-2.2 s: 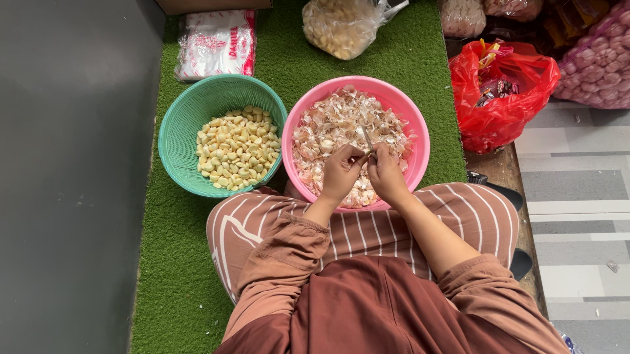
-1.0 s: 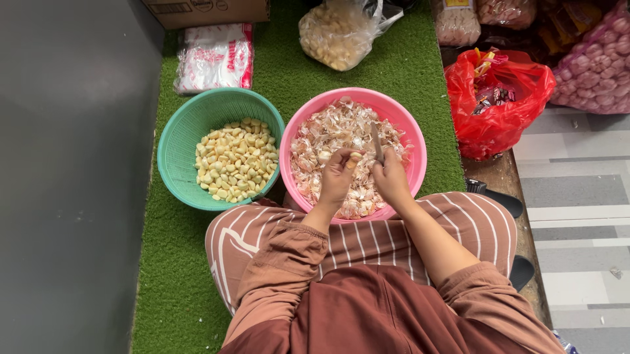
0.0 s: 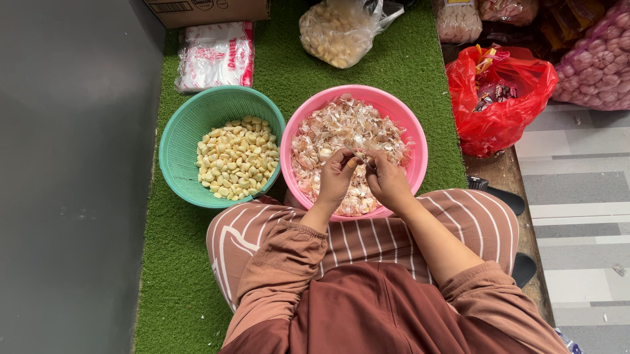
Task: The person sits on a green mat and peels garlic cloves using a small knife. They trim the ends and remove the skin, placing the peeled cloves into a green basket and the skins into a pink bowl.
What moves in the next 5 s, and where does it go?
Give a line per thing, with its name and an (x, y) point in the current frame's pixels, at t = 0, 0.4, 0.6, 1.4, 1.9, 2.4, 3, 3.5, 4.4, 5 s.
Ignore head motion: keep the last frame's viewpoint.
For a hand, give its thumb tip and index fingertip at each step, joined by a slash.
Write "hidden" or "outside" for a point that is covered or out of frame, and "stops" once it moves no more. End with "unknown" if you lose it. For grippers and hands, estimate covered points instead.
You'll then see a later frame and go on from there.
small knife: (368, 160) (363, 152) (364, 153) (363, 154) (366, 153) (378, 150) (356, 158) (368, 149) (374, 154) (367, 158)
right hand: (370, 173)/(368, 152) (368, 168)/(366, 157) (370, 169)/(366, 156) (367, 170)/(367, 156) (369, 169)/(370, 158) (378, 159)/(380, 149) (369, 170)/(367, 158) (372, 162)/(375, 154) (379, 167)/(375, 149) (369, 170)/(369, 154)

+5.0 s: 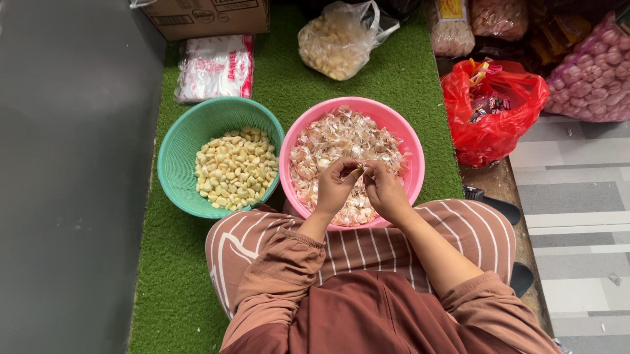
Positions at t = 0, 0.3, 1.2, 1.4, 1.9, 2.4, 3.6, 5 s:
small knife: (366, 169) (366, 169) (363, 168) (362, 171) (366, 165) (363, 160) (378, 161) (382, 149)
left hand: (359, 170)/(359, 163) (359, 170)/(358, 163) (353, 165)/(353, 156) (355, 167)/(354, 158) (355, 167)/(352, 159) (356, 167)/(354, 160) (354, 166)/(352, 159) (339, 166)/(341, 161)
right hand: (368, 180)/(369, 165) (366, 177)/(368, 168) (370, 183)/(369, 157) (369, 185)/(369, 158) (370, 184)/(370, 154) (368, 182)/(369, 151) (376, 168)/(378, 153) (377, 163)/(380, 151)

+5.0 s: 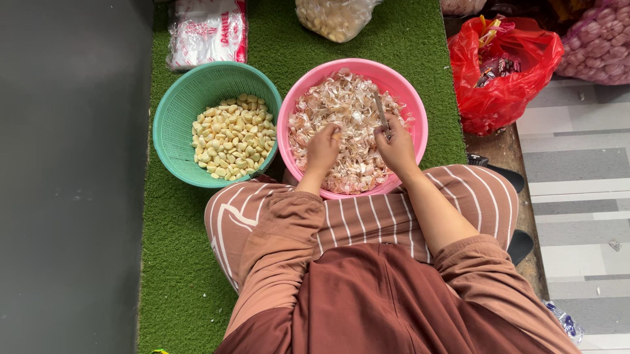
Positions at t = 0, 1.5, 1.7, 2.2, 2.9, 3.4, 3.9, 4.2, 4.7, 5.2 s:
small knife: (382, 115) (378, 116) (362, 130) (361, 135) (355, 140) (357, 135) (357, 136) (361, 137) (372, 128) (387, 123)
large garlic piece: hidden (335, 129) (349, 131) (352, 131) (351, 134) (347, 137) (347, 135) (353, 132) (345, 134) (345, 135)
left hand: (337, 136)/(340, 131) (343, 138)/(336, 124) (356, 140)/(350, 125) (357, 142)/(349, 129) (356, 143)/(350, 125) (351, 140)/(352, 129) (350, 138)/(349, 124) (357, 138)/(350, 126) (343, 135)/(348, 122) (337, 132)/(347, 123)
right hand: (377, 131)/(380, 117) (375, 135)/(379, 117) (369, 146)/(367, 120) (367, 151)/(362, 123) (362, 156)/(361, 123) (354, 154)/(352, 129) (357, 156)/(352, 128) (366, 152)/(366, 121) (365, 146)/(357, 132) (375, 129)/(371, 117)

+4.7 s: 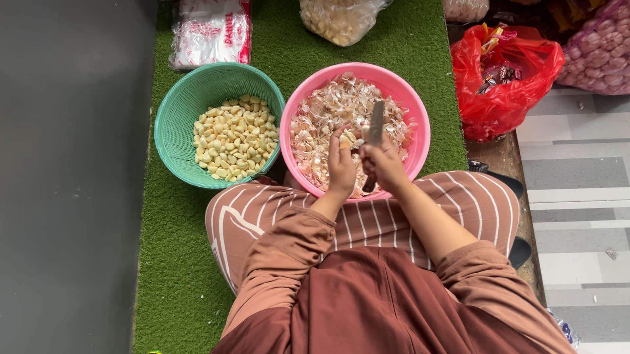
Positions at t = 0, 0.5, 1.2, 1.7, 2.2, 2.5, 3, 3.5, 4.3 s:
small knife: (375, 134) (389, 128) (369, 136) (355, 143) (357, 138) (365, 129) (375, 136) (384, 122) (357, 141)
large garlic piece: (348, 139) (348, 140) (356, 141) (353, 139) (352, 140) (366, 147) (362, 142) (362, 146) (352, 136)
left hand: (346, 140)/(351, 127) (340, 137)/(350, 128) (357, 140)/(359, 130) (350, 139)/(355, 132) (356, 139)/(360, 137) (359, 144)/(362, 141) (358, 142)/(365, 135) (364, 148)/(368, 141) (344, 137)/(343, 130)
right hand: (367, 151)/(359, 137) (378, 135)/(374, 123) (365, 155)/(367, 124) (368, 155)/(365, 131) (367, 148)/(363, 137) (376, 146)/(374, 132) (373, 143)/(372, 132) (380, 140)/(377, 134) (371, 157)/(367, 129)

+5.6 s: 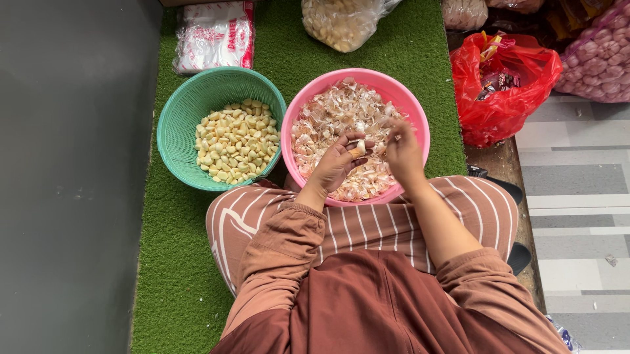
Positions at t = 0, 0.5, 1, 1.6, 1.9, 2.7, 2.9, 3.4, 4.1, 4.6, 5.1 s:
small knife: (393, 135) (373, 143) (354, 146) (382, 137) (380, 139) (368, 143) (367, 144) (369, 144) (386, 136) (382, 145) (383, 143)
large garlic piece: (361, 147) (354, 138) (354, 137) (362, 143) (357, 141) (355, 139) (354, 139) (355, 141) (359, 144) (348, 139) hidden
left hand: (359, 150)/(361, 135) (349, 140)/(354, 128) (350, 143)/(352, 129) (355, 145)/(362, 132) (354, 144)/(357, 131) (353, 145)/(351, 132) (352, 145)/(349, 133) (354, 144)/(352, 131) (357, 148)/(357, 132) (344, 139)/(348, 131) (293, 127)/(289, 128)
right hand: (391, 138)/(390, 122) (367, 151)/(374, 145) (371, 159)/(365, 135) (384, 146)/(381, 129) (380, 148)/(378, 130) (371, 157)/(367, 138) (370, 161)/(367, 138) (371, 154)/(368, 139) (387, 144)/(386, 128) (374, 148)/(381, 149) (375, 149)/(381, 125)

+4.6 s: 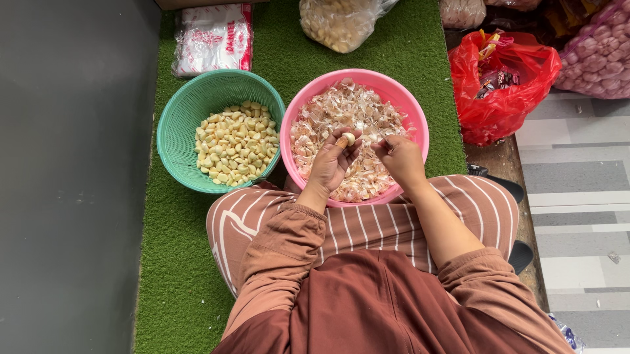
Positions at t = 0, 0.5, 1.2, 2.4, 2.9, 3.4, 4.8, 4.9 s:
small knife: (382, 144) (383, 142) (381, 143) (385, 128) (372, 134) (375, 140) stops
left hand: (344, 138)/(347, 130) (293, 128)/(289, 128) (343, 175)/(349, 167) (360, 153)/(357, 143) (359, 149)/(354, 147) (345, 144)/(351, 146) (362, 150)/(360, 140) (360, 148)/(361, 143)
right hand: (374, 147)/(381, 147) (376, 148)/(381, 124) (373, 151)/(383, 122) (375, 142)/(371, 140) (366, 146)/(364, 147) (364, 153)/(360, 150) (366, 152)/(368, 146) (364, 154)/(368, 143)

